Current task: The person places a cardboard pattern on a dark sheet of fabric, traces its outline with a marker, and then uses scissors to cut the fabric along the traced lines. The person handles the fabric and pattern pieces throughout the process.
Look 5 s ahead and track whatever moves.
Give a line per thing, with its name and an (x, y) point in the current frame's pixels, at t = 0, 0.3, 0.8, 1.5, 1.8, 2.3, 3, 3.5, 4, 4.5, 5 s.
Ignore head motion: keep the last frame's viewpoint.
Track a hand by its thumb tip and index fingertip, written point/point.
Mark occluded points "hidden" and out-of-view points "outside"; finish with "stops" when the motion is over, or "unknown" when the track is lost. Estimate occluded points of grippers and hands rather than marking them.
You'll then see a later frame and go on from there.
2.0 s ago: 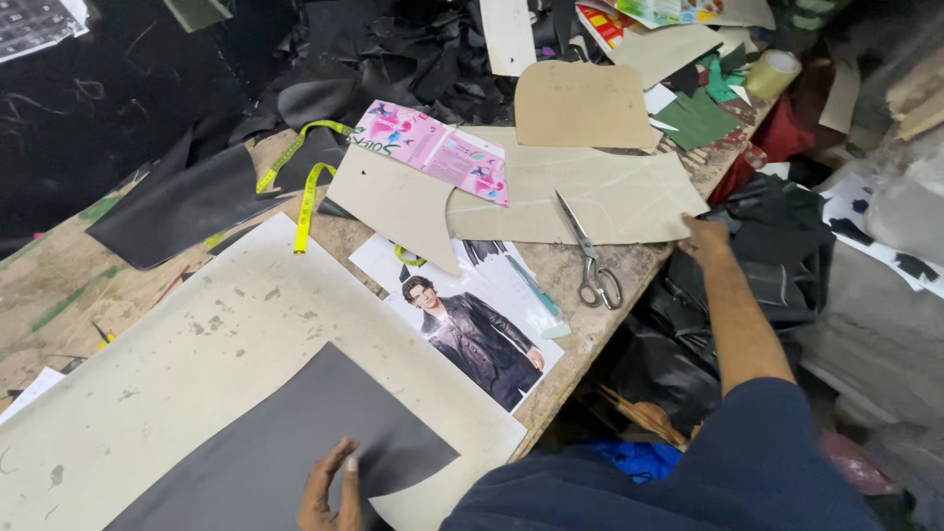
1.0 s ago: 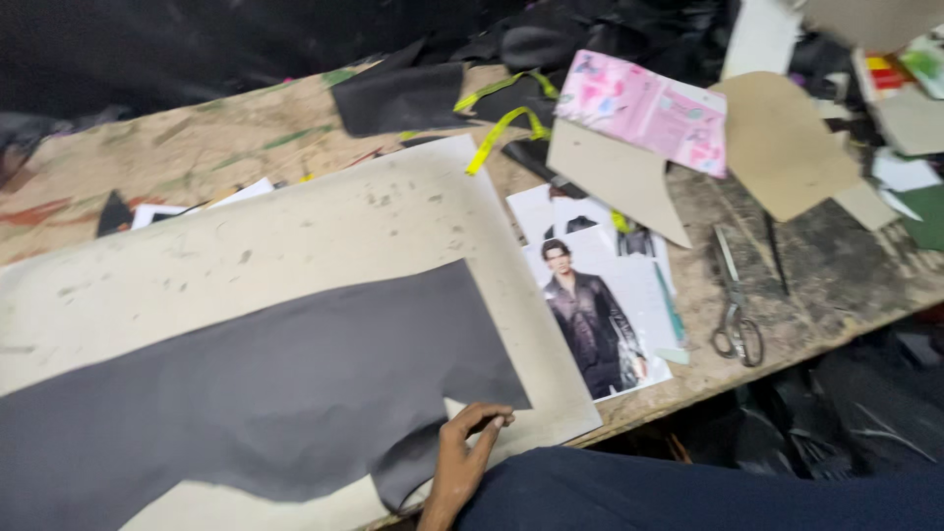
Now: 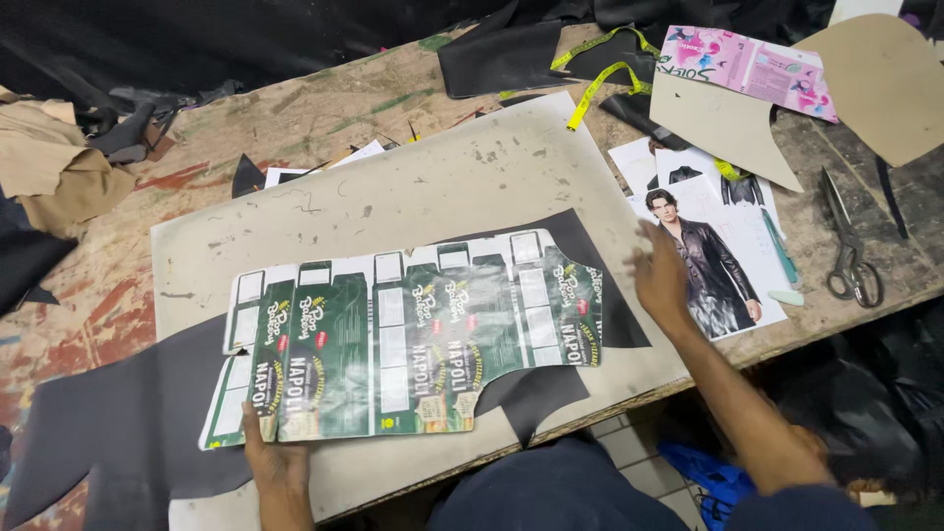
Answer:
green printed cardboard pattern: (406, 339) (403, 341) (400, 348) (390, 346) (389, 347) (397, 353) (402, 353) (400, 350) (403, 357) (399, 349) (395, 349)
left hand: (237, 404)/(251, 381) (196, 407)/(186, 400) (249, 429)/(230, 406) (227, 375)/(211, 348) (241, 381)/(218, 361) (241, 391)/(219, 377) (227, 357)/(187, 370) (199, 361)/(182, 364) (185, 345)/(167, 334) (191, 335)/(183, 319) (541, 282)/(508, 233)
right hand: (633, 260)/(627, 227) (596, 345)/(618, 320) (578, 301)/(600, 288) (573, 313)/(582, 284) (570, 315)/(578, 284) (574, 321)/(581, 287) (582, 310)/(582, 278) (578, 307)/(575, 272) (578, 328)/(575, 295) (574, 320)/(571, 287) (563, 309)/(560, 278)

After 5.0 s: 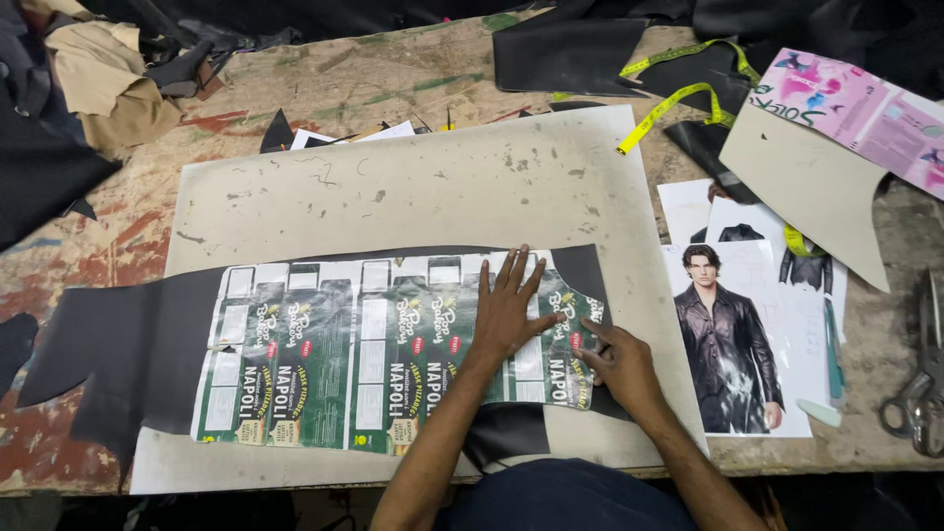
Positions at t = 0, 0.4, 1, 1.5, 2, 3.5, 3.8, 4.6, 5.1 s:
green printed cardboard pattern: (395, 351) (406, 355) (398, 341) (398, 326) (393, 332) (386, 348) (383, 350) (380, 344) (380, 342)
teal utility knife: (832, 351) (832, 351) (832, 351) (832, 351) (830, 330) (564, 268) (561, 268) (592, 295) (614, 298)
left hand: (562, 319)/(539, 259) (574, 324)/(550, 258) (577, 321)/(554, 253) (584, 319)/(548, 248) (584, 317)/(545, 249) (555, 281)/(553, 240) (543, 276)/(568, 252) stops
right hand: (578, 355)/(584, 320) (583, 354)/(590, 321) (628, 375)/(629, 345) (820, 430)/(830, 409) (822, 350)/(844, 341) (561, 279)/(562, 253) (560, 282)/(560, 252) (595, 309)/(577, 286) (625, 313)/(600, 292)

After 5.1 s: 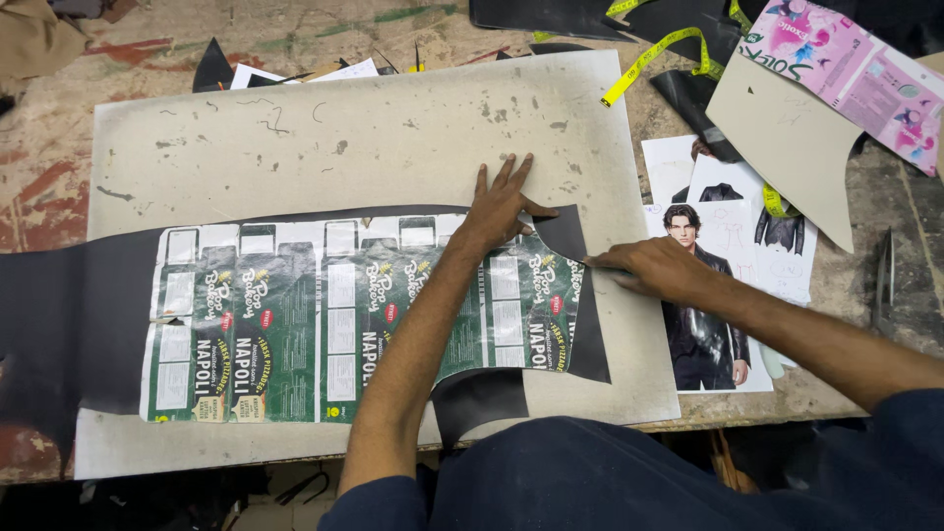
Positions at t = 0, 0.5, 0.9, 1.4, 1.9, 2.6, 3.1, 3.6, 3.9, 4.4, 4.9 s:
green printed cardboard pattern: (358, 317) (370, 321) (367, 311) (385, 332) (379, 354) (383, 347) (388, 341) stops
teal utility knife: (605, 267) (634, 237) (588, 211) (392, 237) (223, 251) (301, 247) (345, 241) (389, 238) (420, 236) (485, 236) (624, 240)
left hand: (529, 240)/(556, 214) (535, 233)/(512, 162) (466, 252)/(442, 214) (309, 273)/(232, 249) (310, 288)/(229, 266) (311, 283)/(220, 263) (308, 279)/(217, 261) (307, 280)/(217, 260) (310, 281)/(220, 261) (311, 277)/(223, 257) (316, 273)/(250, 241)
right hand: (617, 282)/(590, 261) (635, 236)/(629, 236) (598, 223)/(598, 205) (407, 245)/(397, 235) (234, 254)/(225, 241) (323, 257)/(304, 243) (378, 249)/(360, 237) (411, 244)/(396, 235) (440, 247)/(424, 234) (509, 242)/(492, 231) (642, 254)/(626, 234)

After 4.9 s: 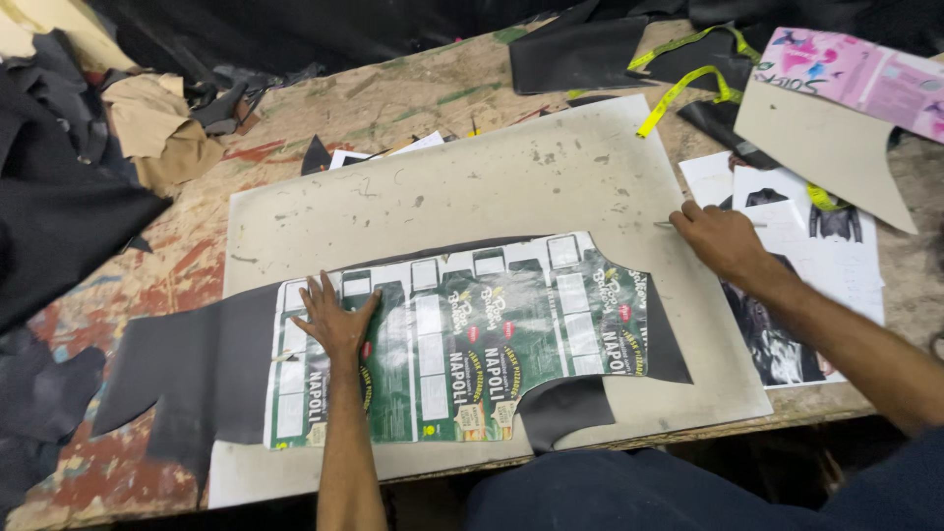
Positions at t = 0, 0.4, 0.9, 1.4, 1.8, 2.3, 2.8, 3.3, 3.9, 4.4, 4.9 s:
green printed cardboard pattern: (450, 347) (435, 352) (439, 365) (434, 348) (428, 350) (429, 349) (432, 353) (444, 352) (469, 328) (363, 167) (351, 171)
large dark leather sheet: (199, 376) (199, 376) (199, 376) (199, 376) (199, 376) (199, 376) (199, 376) (199, 376) (199, 376) (199, 376) (395, 346)
teal utility knife: (671, 223) (602, 322) (607, 320) (683, 292) (664, 290) (656, 289) (682, 165) (651, 343) (623, 353) (418, 438) (269, 317)
thin dark leather strip: (435, 251) (446, 243) (350, 88) (387, 98) (387, 98) (387, 98) (387, 98) (387, 98) (387, 98) hidden hidden
left hand: (386, 290)/(327, 268) (451, 247)/(440, 240) (422, 129)/(380, 79) (608, 308)/(607, 270) (634, 326)/(629, 264) (635, 326)/(628, 263) (634, 330)/(623, 267) (439, 324)/(414, 302) (278, 335)/(277, 331) (145, 146)/(148, 148) (271, 307)/(291, 279)
right hand: (692, 234)/(672, 218) (588, 337)/(593, 293) (598, 335)/(604, 292) (675, 296)/(671, 278) (676, 296)/(659, 285) (675, 290)/(654, 286) (662, 227)/(650, 225) (633, 343)/(649, 319) (596, 365)/(603, 360) (413, 444)/(413, 421) (267, 323)/(271, 305)

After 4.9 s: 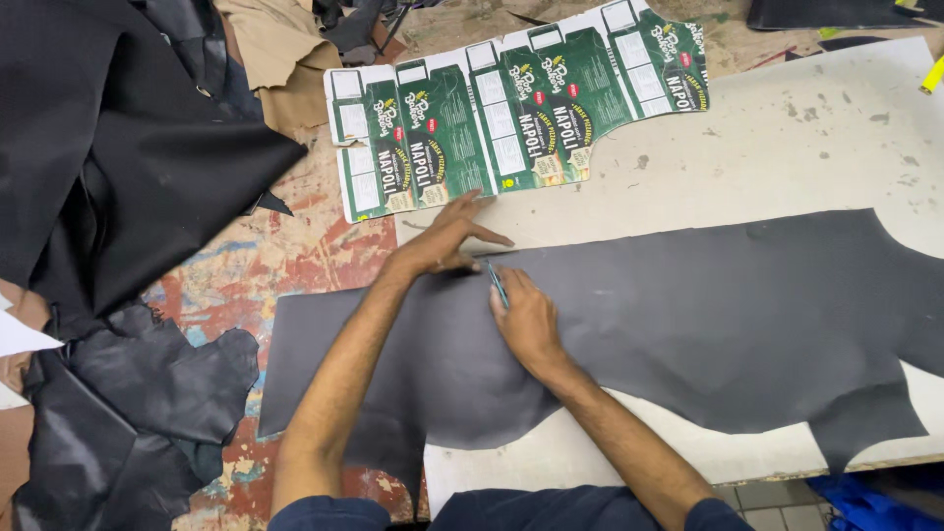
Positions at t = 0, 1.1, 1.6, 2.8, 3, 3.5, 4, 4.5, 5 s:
large dark leather sheet: (619, 324) (598, 302) (627, 315) (857, 387) (908, 386) outside outside outside outside
teal utility knife: (499, 286) (503, 322) (555, 295) (684, 291) (745, 292) outside outside outside outside
long dark leather panel: hidden hidden hidden hidden hidden hidden hidden (820, 260) (860, 198)
left hand: (475, 271)/(507, 242) (471, 267)/(507, 254) (483, 284)/(508, 241) (550, 312)/(514, 243) (554, 313)/(515, 244) (564, 320)/(525, 255) (573, 306)/(544, 251) (603, 261)/(597, 241) (631, 206)/(613, 197)
right hand: (496, 293)/(500, 272) (500, 335)/(501, 314) (538, 303)/(517, 293) (665, 303)/(646, 288) (725, 301)/(705, 286) (923, 323)/(901, 304) outside outside outside

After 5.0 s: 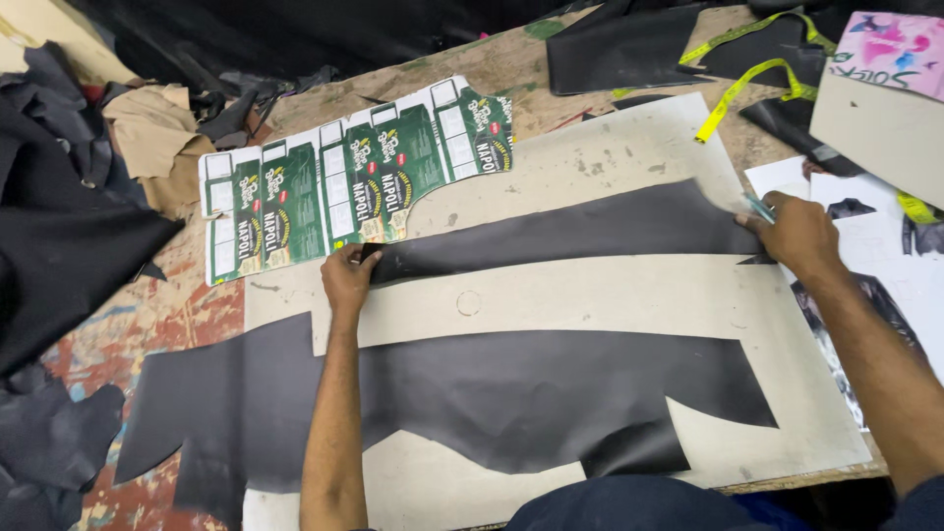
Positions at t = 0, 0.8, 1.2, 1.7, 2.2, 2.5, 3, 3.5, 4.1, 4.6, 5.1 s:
large dark leather sheet: (435, 386) (446, 392) (272, 386) stops
teal utility knife: (760, 209) (857, 283) (857, 283) (857, 283) (857, 283) (857, 283) (857, 283) (857, 283) (857, 283) hidden hidden
long dark leather panel: (561, 233) (570, 243) (562, 247) (716, 390) (524, 345) (505, 355) (517, 342) (517, 341) (529, 346) (557, 347) (557, 349)
left hand: (375, 255)/(361, 248) (651, 502)/(650, 438) (677, 456)/(679, 412) (699, 403)/(778, 365) (334, 344)/(324, 360) (354, 384)/(331, 379) (361, 362)/(347, 349) (362, 348)/(353, 344) (375, 354)/(367, 350) (369, 365)/(362, 364) (370, 372)/(362, 367)
right hand: (739, 218)/(764, 212) (768, 251)/(799, 239) (738, 250)/(761, 240) (655, 388)/(676, 311) (714, 359)/(720, 342) (704, 340)/(733, 318) (734, 349)/(738, 338) (743, 347)/(749, 338) (741, 356)/(749, 343) (731, 352)/(766, 344) (733, 349)/(772, 343)

